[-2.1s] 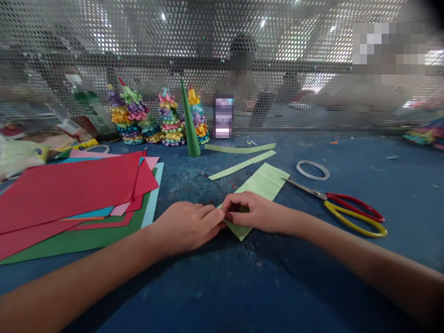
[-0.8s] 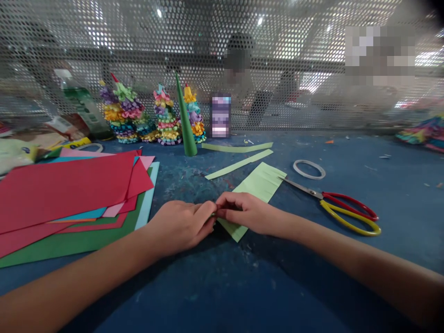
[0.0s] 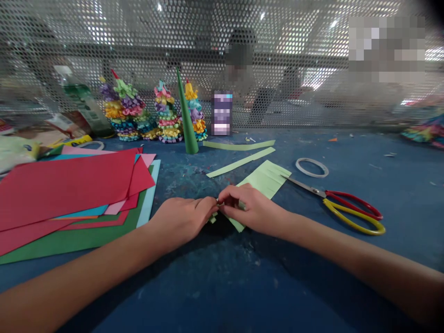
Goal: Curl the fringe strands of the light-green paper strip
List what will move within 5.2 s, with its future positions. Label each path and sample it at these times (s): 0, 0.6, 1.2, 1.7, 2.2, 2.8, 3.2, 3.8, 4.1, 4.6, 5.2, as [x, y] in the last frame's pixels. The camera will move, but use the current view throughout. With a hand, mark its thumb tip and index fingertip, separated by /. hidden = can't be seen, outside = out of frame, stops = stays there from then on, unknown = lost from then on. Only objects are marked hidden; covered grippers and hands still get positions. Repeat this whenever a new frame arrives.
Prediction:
left hand: [213, 211]/[208, 208] [215, 216]/[210, 210] [212, 212]/[210, 208] [213, 213]/[211, 211] [212, 212]/[211, 209] [214, 210]/[211, 211] [209, 206]/[208, 204] [222, 218]/[216, 216] [216, 213]/[212, 215] [216, 209]/[210, 211] [216, 214]/[214, 212]
right hand: [222, 209]/[220, 208] [225, 209]/[225, 211] [224, 208]/[221, 210] [225, 210]/[225, 213] [227, 210]/[225, 213] [225, 208]/[224, 211] [228, 201]/[225, 206] [228, 203]/[226, 205] [229, 209]/[224, 212] [226, 211]/[222, 210] [230, 210]/[227, 212]

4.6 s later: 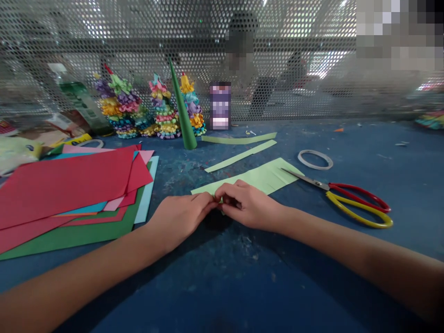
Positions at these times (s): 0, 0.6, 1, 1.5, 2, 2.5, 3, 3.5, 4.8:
wide light-green fringed paper strip: [245, 179] [248, 180] [248, 181] [246, 179] [246, 181] [251, 183] [251, 182] [252, 181] [258, 184]
left hand: [212, 204]/[207, 206] [213, 209]/[211, 207] [214, 209]/[212, 208] [215, 214]/[213, 212] [213, 216]/[216, 216] [215, 210]/[213, 209] [213, 209]/[212, 207] [217, 208]/[211, 207] [210, 206]/[211, 203]
right hand: [223, 205]/[218, 204] [227, 205]/[224, 207] [227, 207]/[224, 211] [226, 209]/[224, 211] [228, 212]/[225, 213] [226, 207]/[221, 207] [225, 204]/[227, 210] [225, 203]/[223, 207] [225, 201]/[222, 202]

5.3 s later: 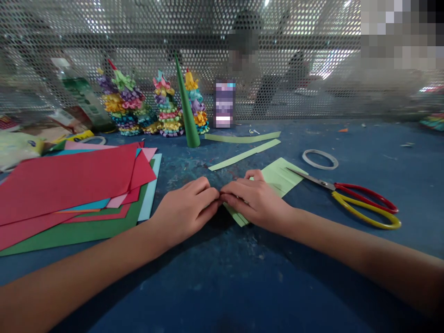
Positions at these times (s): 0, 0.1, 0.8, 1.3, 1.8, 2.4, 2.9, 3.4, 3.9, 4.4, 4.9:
wide light-green fringed paper strip: [264, 182] [264, 182] [263, 183] [262, 183] [262, 183] [247, 193] [254, 176] [257, 177] [256, 176] stops
left hand: [218, 203]/[213, 205] [218, 202]/[213, 204] [217, 198]/[214, 203] [217, 200]/[215, 200] [216, 204]/[213, 203] [211, 194]/[209, 189] [217, 200]/[217, 195] [217, 199]/[216, 194] [217, 197]/[216, 197] [217, 202]/[216, 207] [216, 205]/[219, 205]
right hand: [226, 196]/[223, 199] [227, 196]/[222, 197] [228, 201]/[222, 200] [226, 197]/[222, 202] [226, 195]/[227, 203] [230, 215]/[224, 193] [224, 199]/[222, 200] [225, 195]/[222, 197] [225, 198]/[225, 199] [225, 200]/[227, 200] [227, 207]/[226, 206]

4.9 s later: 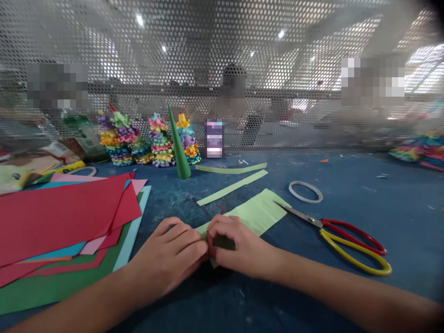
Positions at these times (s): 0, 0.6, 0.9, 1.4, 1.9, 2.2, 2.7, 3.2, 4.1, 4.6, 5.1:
wide light-green fringed paper strip: [241, 216] [238, 219] [239, 219] [242, 219] [242, 219] [241, 219] [246, 217] [246, 218] [252, 221] [253, 222] [249, 222]
left hand: [201, 253]/[205, 252] [199, 251]/[203, 250] [200, 259]/[204, 258] [200, 255]/[203, 254] [200, 254]/[202, 254] [200, 258]/[206, 256] [203, 255]/[202, 255] [198, 254]/[205, 249] [203, 250]/[198, 248] [203, 253]/[196, 254] [203, 251]/[199, 248]

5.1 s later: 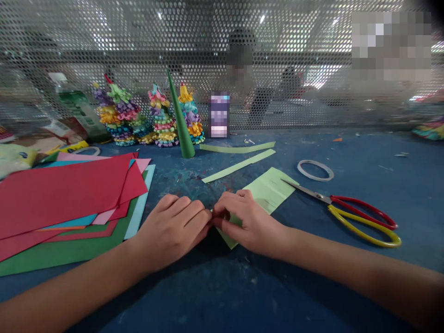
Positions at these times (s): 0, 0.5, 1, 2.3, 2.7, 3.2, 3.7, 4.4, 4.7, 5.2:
wide light-green fringed paper strip: [255, 195] [255, 196] [258, 196] [253, 196] [252, 196] [252, 197] [252, 197] [249, 190] [238, 188] [241, 195]
left hand: [208, 222]/[204, 219] [208, 221]/[206, 219] [210, 222]/[207, 221] [209, 224]/[209, 225] [210, 226]/[207, 226] [211, 228]/[207, 222] [206, 223]/[204, 223] [196, 209]/[206, 204] [198, 204]/[200, 197] [213, 233]/[207, 224]
right hand: [218, 221]/[218, 223] [217, 216]/[217, 220] [219, 218]/[215, 219] [220, 223]/[220, 223] [221, 223]/[220, 224] [220, 222]/[220, 224] [216, 219]/[217, 222] [223, 216]/[216, 215] [223, 207]/[221, 213] [226, 206]/[219, 209]

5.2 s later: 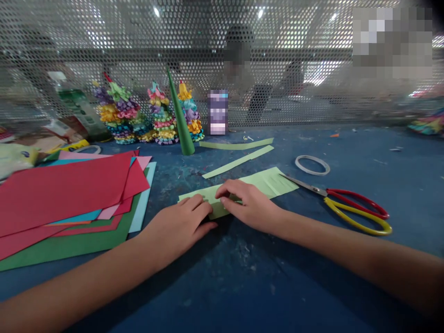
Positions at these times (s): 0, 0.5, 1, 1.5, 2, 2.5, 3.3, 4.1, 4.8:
left hand: [214, 225]/[208, 217] [209, 217]/[206, 218] [208, 212]/[203, 215] [210, 211]/[206, 210] [210, 217]/[207, 217] [207, 221]/[208, 220] [207, 210]/[208, 210] [203, 219]/[208, 215] [211, 222]/[209, 220]
right hand: [226, 199]/[219, 202] [224, 206]/[217, 207] [217, 214]/[218, 214] [218, 209]/[217, 211] [219, 210]/[219, 214] [220, 213]/[223, 218] [221, 208]/[217, 211] [222, 211]/[219, 215] [222, 214]/[223, 221]

